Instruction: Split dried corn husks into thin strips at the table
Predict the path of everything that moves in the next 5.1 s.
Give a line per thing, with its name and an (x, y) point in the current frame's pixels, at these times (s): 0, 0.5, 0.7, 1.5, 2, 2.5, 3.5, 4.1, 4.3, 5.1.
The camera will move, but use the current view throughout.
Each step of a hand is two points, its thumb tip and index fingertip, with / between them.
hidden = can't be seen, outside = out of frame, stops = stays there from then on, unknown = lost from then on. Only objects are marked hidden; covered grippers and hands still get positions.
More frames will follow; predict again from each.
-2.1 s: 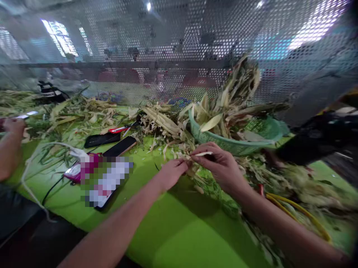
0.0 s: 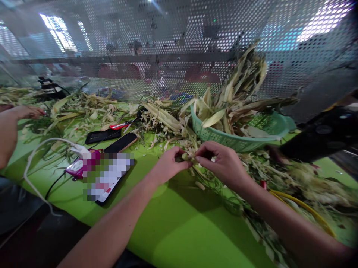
pale dried corn husk piece: (189, 158) (188, 158) (187, 158) (186, 157) (189, 156) (191, 155) (190, 148) (189, 148) stops
left hand: (196, 163)/(188, 158) (195, 162)/(187, 158) (195, 163)/(188, 160) (191, 162)/(191, 160) (189, 157)/(186, 155) (190, 158)/(186, 158) (185, 148)/(186, 148) (188, 150)/(187, 148) (190, 151)/(187, 151) (192, 154)/(189, 155)
right hand: (199, 157)/(198, 160) (198, 157)/(197, 160) (196, 158)/(194, 160) (194, 158)/(190, 154) (194, 158)/(188, 148) (192, 159)/(187, 151) (196, 152)/(197, 140) (196, 149)/(197, 148) (194, 150)/(197, 149) (193, 151)/(200, 155)

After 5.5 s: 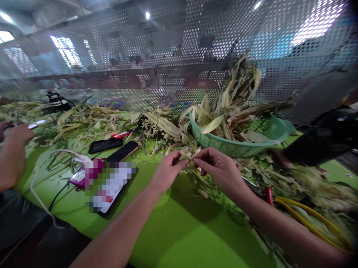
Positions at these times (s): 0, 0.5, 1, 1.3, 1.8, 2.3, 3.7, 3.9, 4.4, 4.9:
pale dried corn husk piece: (190, 158) (189, 163) (188, 162) (189, 167) (193, 162) (193, 162) (188, 155) (191, 158) (192, 153) (193, 154)
left hand: (190, 160)/(190, 159) (189, 165)/(193, 166) (189, 170)/(191, 171) (195, 172)/(193, 174) (199, 169)/(195, 174) (192, 161)/(193, 166) (185, 154)/(185, 160) (191, 158)/(190, 161) (188, 159)/(186, 159) (184, 160)/(193, 157)
right hand: (194, 159)/(197, 160) (194, 163)/(191, 158) (193, 166)/(191, 164) (194, 164)/(194, 165) (199, 156)/(196, 156) (200, 155)/(197, 153) (194, 159)/(198, 168) (190, 161)/(192, 165) (195, 156)/(196, 159) (197, 154)/(199, 158)

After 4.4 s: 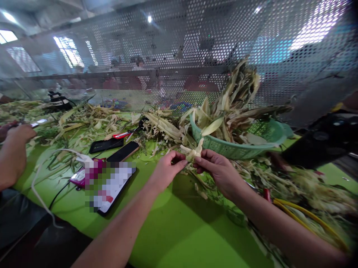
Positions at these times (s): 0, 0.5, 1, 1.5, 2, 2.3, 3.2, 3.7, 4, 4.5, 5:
pale dried corn husk piece: (192, 154) (193, 155) (191, 156) (191, 159) (197, 168) (194, 164) (188, 154) (189, 155) (191, 155) (194, 164) (189, 154)
left hand: (188, 161)/(186, 161) (184, 162)/(193, 158) (187, 160)/(190, 165) (191, 166)/(192, 170) (200, 181)/(199, 188) (196, 171)/(198, 175) (191, 159)/(188, 162) (186, 157)/(182, 163) (189, 160)/(188, 164) (202, 176)/(202, 180) (188, 161)/(192, 164)
right hand: (195, 157)/(196, 160) (197, 155)/(199, 160) (197, 155)/(196, 158) (197, 158)/(199, 156) (196, 159)/(199, 162) (198, 157)/(194, 158) (197, 157)/(196, 160) (196, 158)/(202, 170) (199, 155)/(198, 153) (194, 160)/(195, 162) (195, 156)/(196, 153)

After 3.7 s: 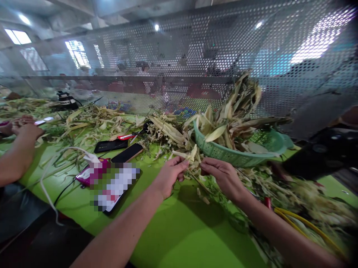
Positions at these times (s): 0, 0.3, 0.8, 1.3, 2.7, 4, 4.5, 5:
pale dried corn husk piece: (193, 160) (195, 160) (198, 169) (193, 159) (199, 165) (194, 161) (193, 164) (197, 165)
left hand: (191, 161)/(186, 168) (193, 164)/(192, 168) (206, 181)/(204, 185) (192, 166)/(196, 169) (196, 173)/(189, 170) (197, 165)/(195, 168) (197, 166)/(198, 166) (200, 170)/(205, 170)
right hand: (200, 163)/(205, 175) (203, 160)/(202, 159) (198, 165)/(199, 167) (199, 161)/(200, 158) (201, 163)/(201, 164) (199, 165)/(201, 169) (199, 165)/(199, 168) (201, 164)/(204, 166)

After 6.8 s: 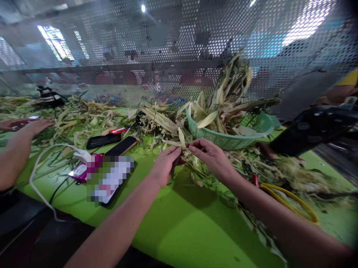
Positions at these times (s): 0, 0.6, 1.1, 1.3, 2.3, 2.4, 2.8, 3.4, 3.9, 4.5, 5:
left hand: (183, 148)/(186, 149) (184, 149)/(179, 148) (183, 148)/(181, 149) (182, 149)/(180, 151) (179, 150)/(176, 151) (179, 148)/(176, 149) (185, 149)/(182, 149) (187, 153)/(182, 147) (189, 158)/(187, 152) (188, 153)/(189, 155) (189, 157)/(192, 158)
right hand: (192, 146)/(192, 147) (192, 145)/(195, 141) (183, 156)/(184, 153) (185, 156)/(184, 157) (186, 158)/(181, 155) (185, 158)/(181, 152) (189, 150)/(189, 149) (189, 149)/(188, 150) (190, 151)/(190, 153) (193, 147)/(196, 149) (190, 152)/(192, 152)

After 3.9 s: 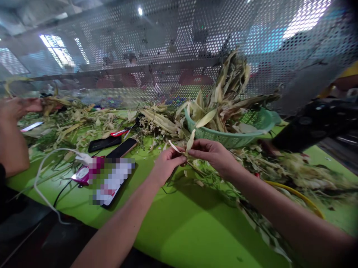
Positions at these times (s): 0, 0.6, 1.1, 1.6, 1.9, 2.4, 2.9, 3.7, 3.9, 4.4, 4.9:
pale dried corn husk piece: (186, 152) (188, 150) (187, 151) (185, 151) (188, 156) (179, 147) stops
left hand: (188, 158)/(186, 153) (187, 154)/(189, 156) (188, 157)/(192, 158) (187, 159)/(188, 163) (192, 162)/(194, 164) (180, 147)/(181, 147) (180, 148)/(179, 147) (180, 148)/(175, 147) (182, 150)/(176, 147) (182, 149)/(180, 151) (181, 147)/(179, 151)
right hand: (189, 151)/(189, 153) (191, 147)/(195, 149) (189, 152)/(192, 153) (188, 152)/(188, 151) (188, 153)/(192, 156) (189, 149)/(189, 148) (192, 148)/(189, 141) (188, 162)/(182, 163) (186, 162)/(184, 162) (187, 156)/(185, 157) (187, 156)/(186, 159)

